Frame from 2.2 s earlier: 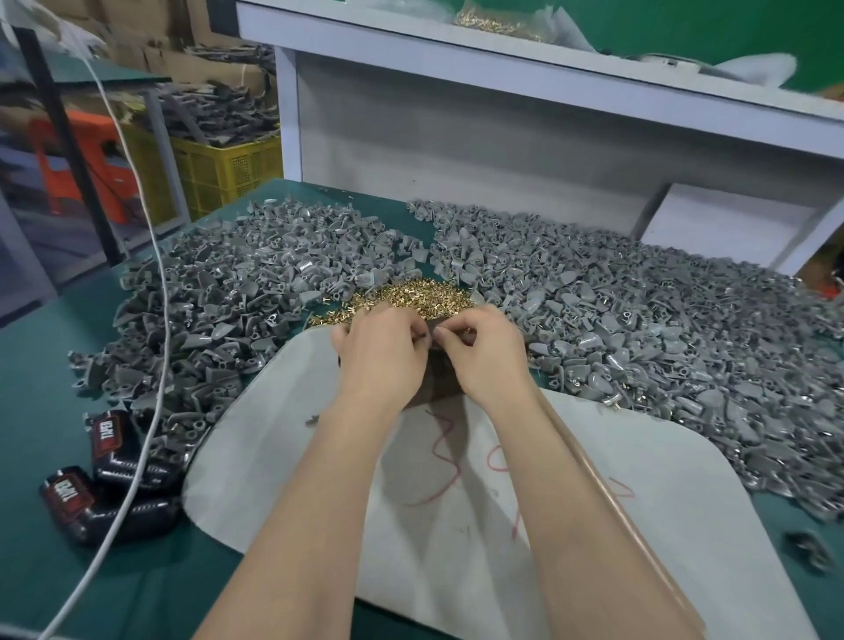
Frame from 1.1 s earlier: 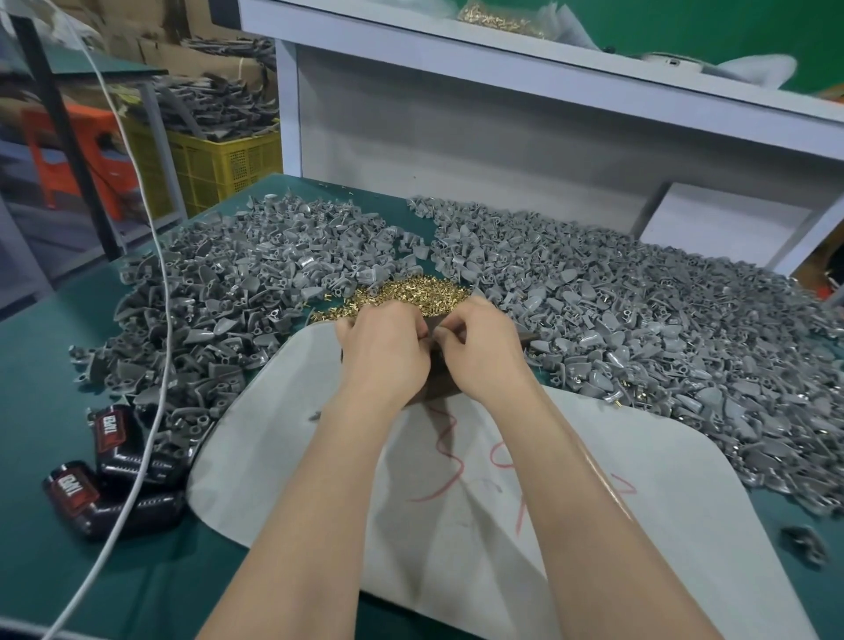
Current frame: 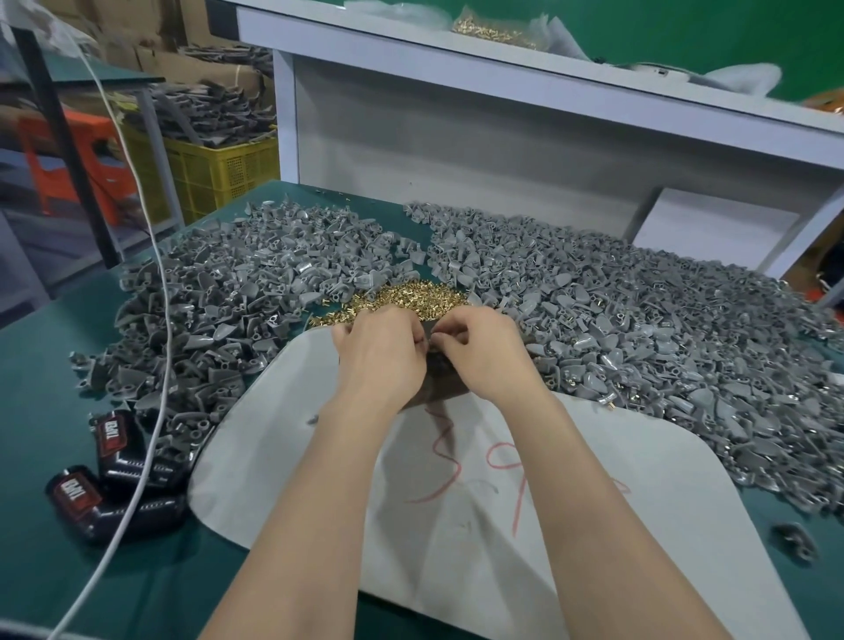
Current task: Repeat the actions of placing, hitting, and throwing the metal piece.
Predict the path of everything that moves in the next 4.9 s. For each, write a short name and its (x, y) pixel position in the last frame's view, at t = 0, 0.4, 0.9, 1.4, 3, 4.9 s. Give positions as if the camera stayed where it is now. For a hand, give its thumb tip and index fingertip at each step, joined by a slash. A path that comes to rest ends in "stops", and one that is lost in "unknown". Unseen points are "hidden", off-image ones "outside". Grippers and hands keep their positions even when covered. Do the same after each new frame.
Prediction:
wooden-handled hammer: hidden hidden hidden (523, 355) (482, 322) (521, 386)
left hand: (411, 328)/(422, 338) (413, 329)/(424, 337) (415, 330)/(424, 337) (417, 331)/(423, 339) (415, 332)/(425, 340) (326, 260)/(321, 239)
right hand: (435, 333)/(430, 332) (434, 332)/(430, 338) (463, 319)/(461, 305) (524, 362)/(538, 366) (486, 345)/(477, 304) (347, 275)/(341, 274)

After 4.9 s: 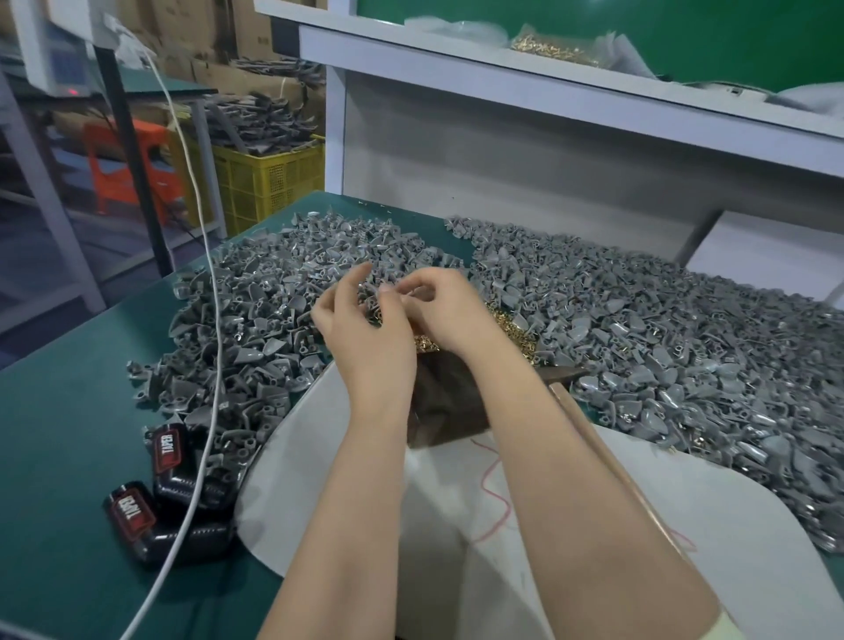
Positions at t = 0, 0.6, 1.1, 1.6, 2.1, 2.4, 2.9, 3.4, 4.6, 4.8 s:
wooden-handled hammer: (584, 425) (584, 425) (584, 425) (584, 425) (584, 425) (584, 425) (584, 425) (584, 425) (585, 378) (592, 345)
small grey metal piece: (394, 289) (411, 284) (400, 286) (477, 315) (494, 369) stops
left hand: (382, 281)/(378, 259) (401, 286)/(403, 282) (379, 286)/(389, 282) (466, 311)/(471, 310) (477, 356)/(483, 358) (473, 355)/(480, 358) (477, 353)/(482, 358) (474, 353)/(478, 352) (475, 356)/(477, 364) (474, 356)/(476, 362)
right hand: (399, 295)/(392, 293) (421, 336)/(435, 322) (433, 328)/(433, 309) (513, 328)/(500, 314) (505, 348)/(497, 350) (500, 357)/(490, 356) (496, 362)/(486, 363) (500, 354)/(497, 359) (582, 395)/(594, 392) (582, 355)/(584, 312)

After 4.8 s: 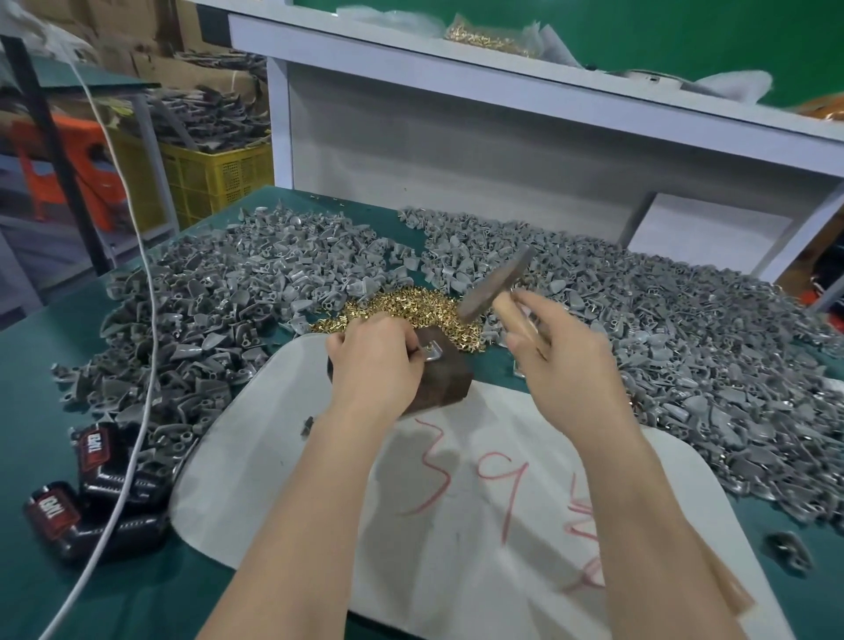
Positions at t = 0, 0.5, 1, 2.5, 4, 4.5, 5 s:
wooden-handled hammer: (514, 318) (473, 335) (506, 289) (540, 445) stops
small grey metal piece: hidden hidden hidden hidden (383, 276) (389, 286) (429, 347)
left hand: (415, 339)/(418, 345) (416, 337)/(418, 348) (418, 336)/(418, 350) (275, 288)/(262, 264) (374, 278)/(378, 281) (379, 285)/(379, 286) (417, 338)/(420, 337)
right hand: (513, 330)/(514, 290) (483, 345)/(467, 297) (493, 319)/(491, 263) (290, 322)/(295, 327) (390, 332)/(414, 324) (410, 307)/(416, 303) (467, 335)/(462, 327)

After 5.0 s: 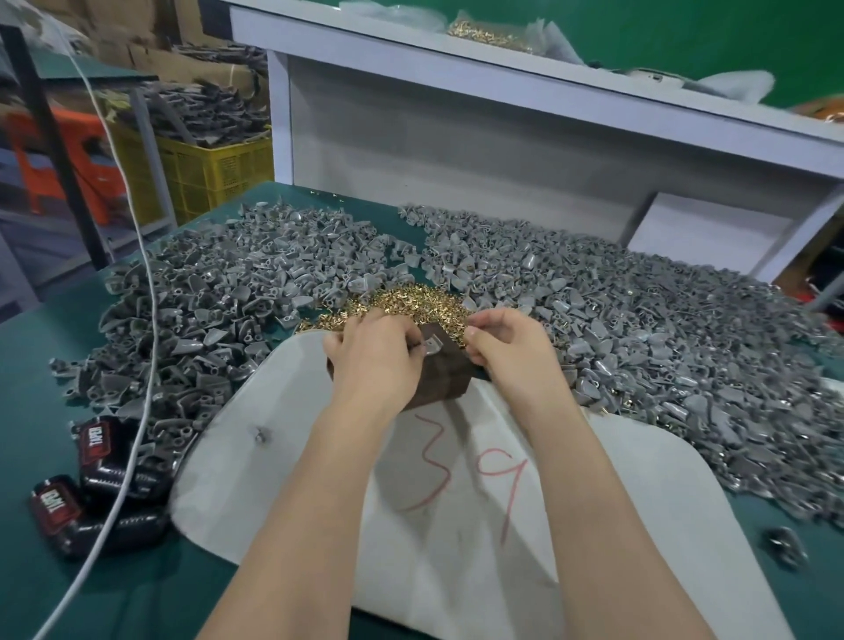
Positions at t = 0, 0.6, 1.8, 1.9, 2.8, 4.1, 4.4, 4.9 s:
wooden-handled hammer: (543, 442) (543, 442) (543, 442) (543, 442) (543, 442) (473, 313) (461, 327) (507, 315)
left hand: (419, 336)/(423, 334) (440, 322)/(448, 324) (408, 335)/(420, 338) stops
right hand: (470, 333)/(465, 324) (447, 324)/(452, 308) (437, 329)/(438, 324) (438, 329)/(437, 321) (438, 333)/(435, 342) (487, 323)/(473, 280) (478, 335)/(466, 291) (503, 323)/(499, 293)

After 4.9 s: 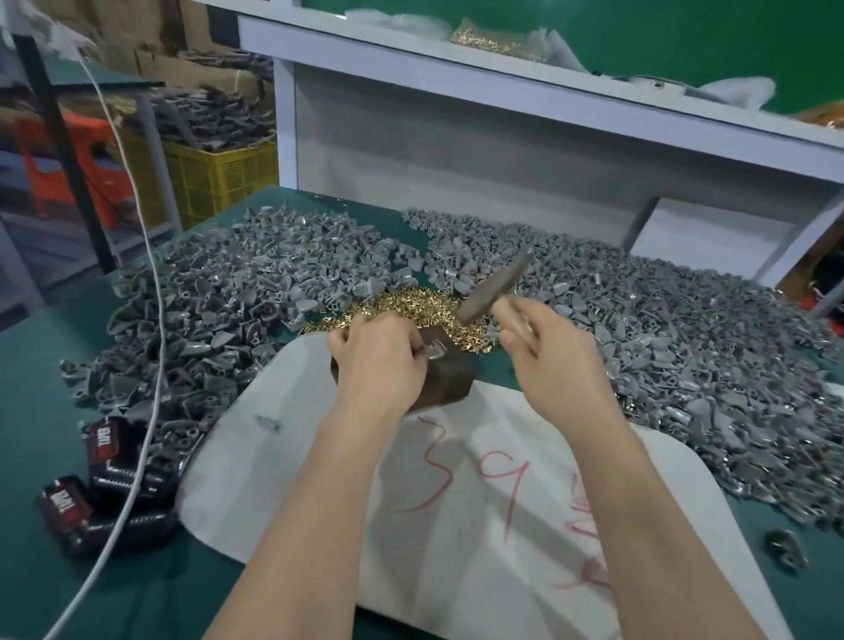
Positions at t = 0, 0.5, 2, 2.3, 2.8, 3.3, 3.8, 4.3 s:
wooden-handled hammer: (510, 318) (598, 491) stops
small grey metal piece: hidden hidden (405, 281) (410, 281) (356, 278) (388, 284) (454, 309) (445, 315)
left hand: (415, 336)/(421, 341) (427, 327)/(431, 330) (388, 261)/(401, 265) (404, 281)/(406, 271) (343, 271)/(336, 271) (380, 284)/(378, 284) (443, 300)/(449, 304) (435, 308)/(436, 310)
right hand: (506, 327)/(502, 297) (480, 339)/(477, 317) (413, 284)/(390, 265) (460, 287)/(445, 264) (407, 330)/(414, 323) (420, 289)/(417, 290) (465, 303)/(453, 297) (457, 326)/(455, 324)

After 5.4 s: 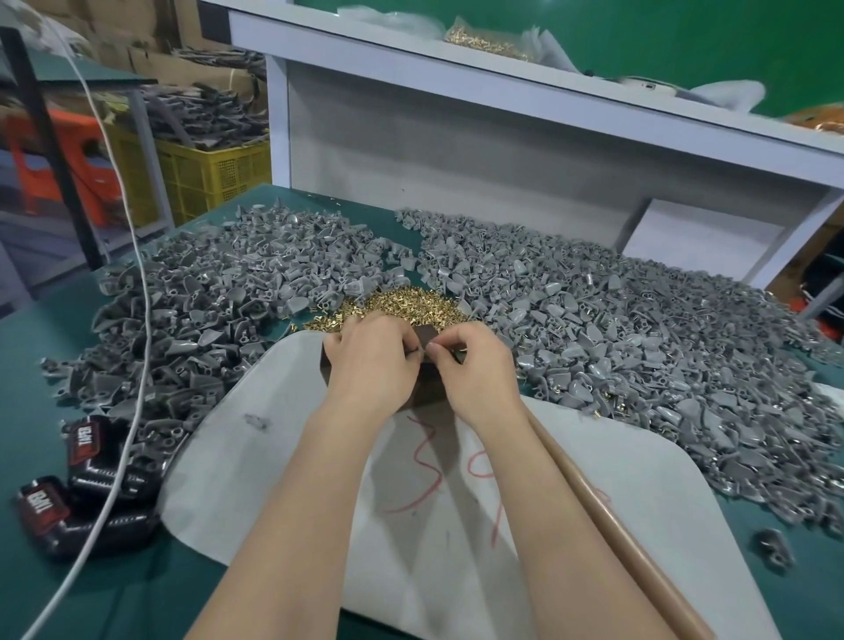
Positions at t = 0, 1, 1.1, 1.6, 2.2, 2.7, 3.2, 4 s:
wooden-handled hammer: (587, 492) (587, 492) (587, 492) (587, 492) (587, 492) (497, 378) (504, 293) (493, 297)
right hand: (432, 344)/(431, 347) (431, 343)/(426, 346) (433, 341)/(428, 346) (434, 340)/(431, 347) (438, 343)/(433, 350) (491, 390)/(504, 398) (486, 304)/(487, 284) (487, 302)/(489, 277)

